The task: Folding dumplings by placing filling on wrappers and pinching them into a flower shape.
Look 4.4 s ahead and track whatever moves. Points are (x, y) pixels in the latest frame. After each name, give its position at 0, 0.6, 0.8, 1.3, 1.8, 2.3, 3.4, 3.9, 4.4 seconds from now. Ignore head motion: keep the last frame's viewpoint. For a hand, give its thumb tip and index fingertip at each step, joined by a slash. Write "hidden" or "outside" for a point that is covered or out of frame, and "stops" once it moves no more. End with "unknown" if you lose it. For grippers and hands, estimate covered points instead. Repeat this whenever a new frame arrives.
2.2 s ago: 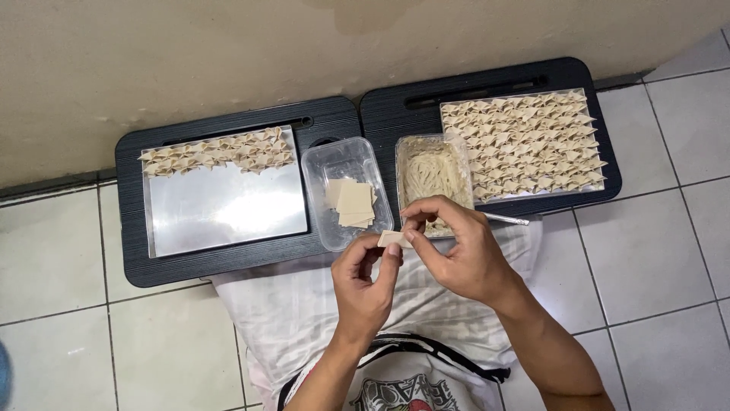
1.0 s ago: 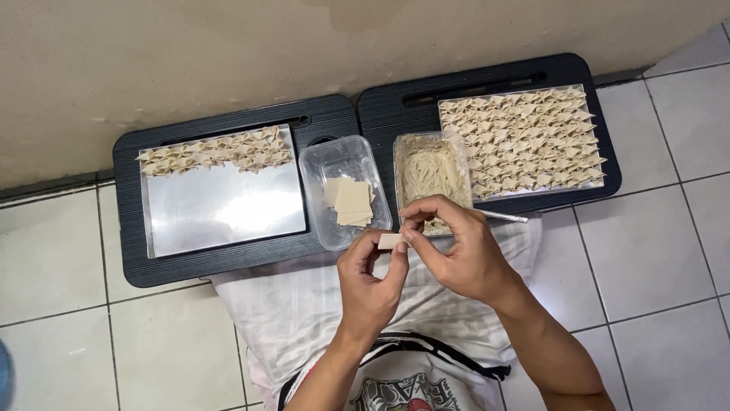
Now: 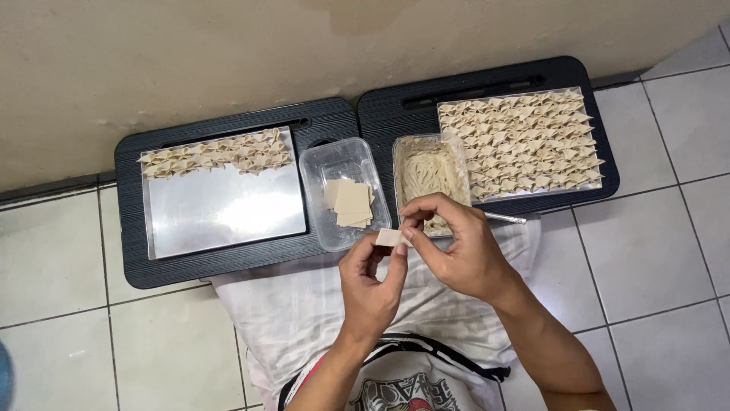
pale dumpling wrapper with filling: (390, 237) (390, 238) (390, 239) (398, 235) (401, 244) (403, 252) (406, 259) (408, 263) (408, 268)
left hand: (404, 243)/(406, 246) (399, 245)/(400, 246) (399, 241)/(400, 246) (392, 252)/(380, 238) (398, 262)/(397, 254) (396, 269)/(404, 257) (398, 270)/(402, 258) (401, 271)/(400, 263) (398, 274)/(400, 266)
right hand: (408, 231)/(400, 216) (407, 231)/(399, 217) (407, 231)/(400, 218) (413, 232)/(409, 213) (418, 239)/(408, 218) (417, 247)/(411, 224) (416, 252)/(408, 221) (417, 258)/(406, 225) (418, 263)/(403, 235)

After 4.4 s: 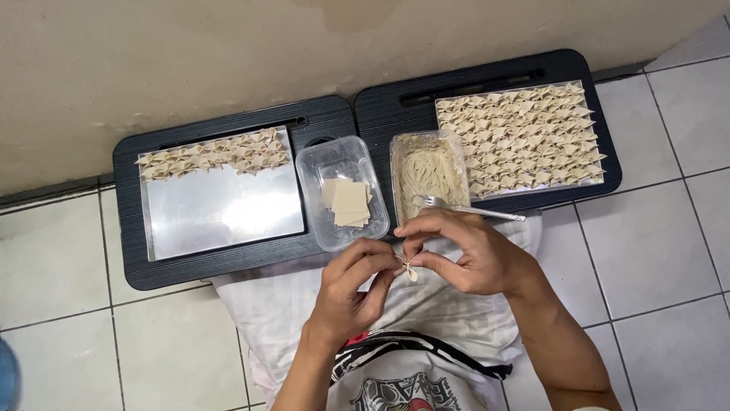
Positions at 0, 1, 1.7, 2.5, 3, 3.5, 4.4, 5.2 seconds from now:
pale dumpling wrapper with filling: (407, 267) (403, 250) (388, 239) (384, 240) (381, 240) (382, 240) (385, 247) (384, 251)
left hand: (397, 274)/(399, 266) (404, 266)/(399, 254) (387, 252)/(381, 245) (387, 253)/(375, 248) (386, 252)/(375, 249) (386, 254)/(376, 248) (387, 259)/(378, 252) (386, 263)/(379, 254)
right hand: (417, 262)/(402, 235) (413, 254)/(407, 225) (412, 253)/(423, 233) (401, 255)/(406, 243) (397, 261)/(396, 255) (406, 259)/(397, 251) (406, 260)/(402, 251) (404, 263)/(393, 265)

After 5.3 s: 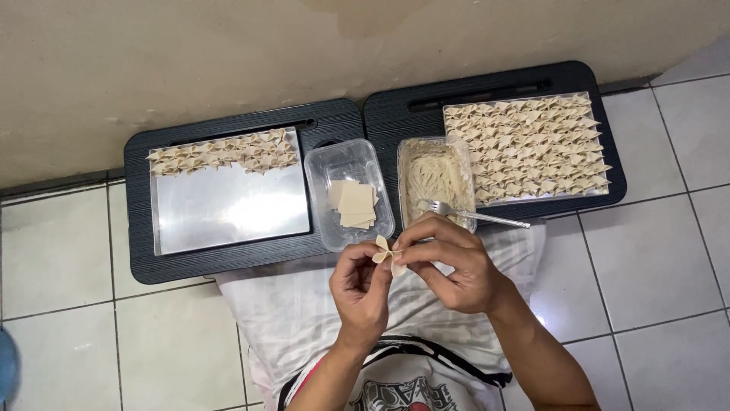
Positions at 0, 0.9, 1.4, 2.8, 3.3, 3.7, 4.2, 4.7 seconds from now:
pale dumpling wrapper with filling: (389, 253) (399, 262) (403, 265) (405, 275) stops
left hand: (391, 265)/(384, 256) (395, 265)/(391, 259) (398, 270)/(396, 260) (402, 275)/(398, 270) (401, 279)/(399, 269) stops
right hand: (408, 266)/(401, 266) (410, 267)/(412, 248) (413, 270)/(416, 250) (414, 277)/(424, 254) stops

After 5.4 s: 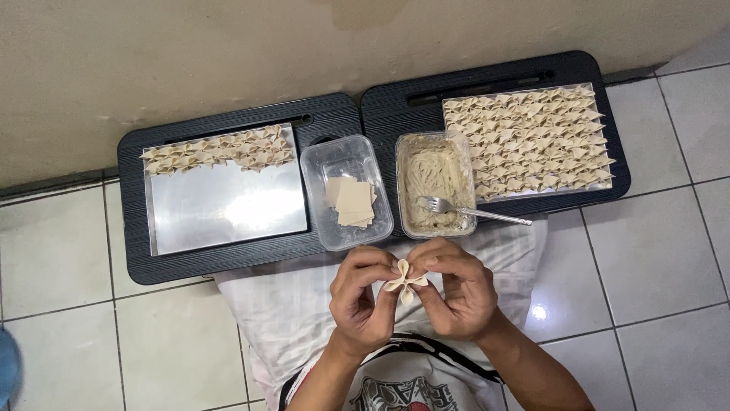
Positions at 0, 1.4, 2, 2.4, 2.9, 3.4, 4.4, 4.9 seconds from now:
pale dumpling wrapper with filling: (405, 281) (398, 276) (381, 265) (351, 246) (316, 248) (249, 218) (232, 168) (231, 169)
left hand: (402, 281)/(398, 275) (391, 278)/(391, 271) (374, 262)/(377, 259) (363, 259)/(344, 230) (328, 253)/(321, 240) (263, 246)/(248, 229) (248, 227)/(251, 220) (250, 228)/(254, 222)
right hand: (413, 283)/(431, 264) (431, 277)/(427, 246) (389, 255)/(383, 246) (365, 238)/(361, 237) (335, 246)/(327, 244) (272, 212)/(271, 210) (250, 166)/(249, 162) (243, 171)/(241, 158)

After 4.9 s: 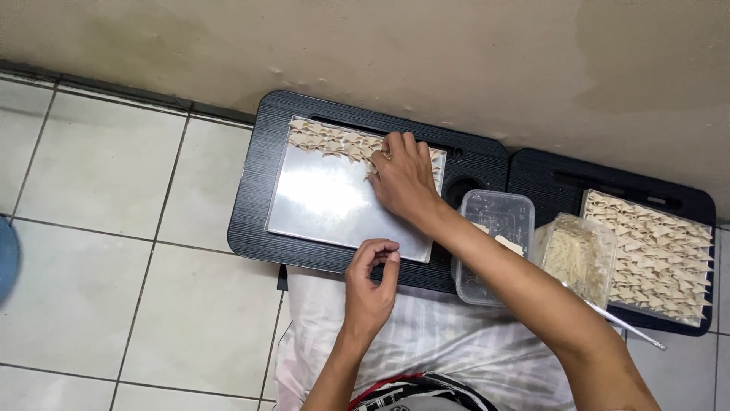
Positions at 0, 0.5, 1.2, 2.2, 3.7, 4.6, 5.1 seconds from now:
pale dumpling wrapper with filling: (371, 174) (371, 174) (372, 175) (374, 176) (391, 182) stops
left hand: (397, 253)/(401, 247) (399, 253)/(401, 247) (397, 255)/(400, 249) (388, 204)/(374, 186) (458, 261)/(460, 251) (491, 302)/(494, 284) (489, 303)/(492, 285)
right hand: (373, 177)/(377, 164) (370, 176)/(371, 163) (379, 164)/(381, 145) (548, 250)/(553, 240) (509, 276)/(512, 260) (498, 280)/(498, 264) (501, 278)/(498, 264)

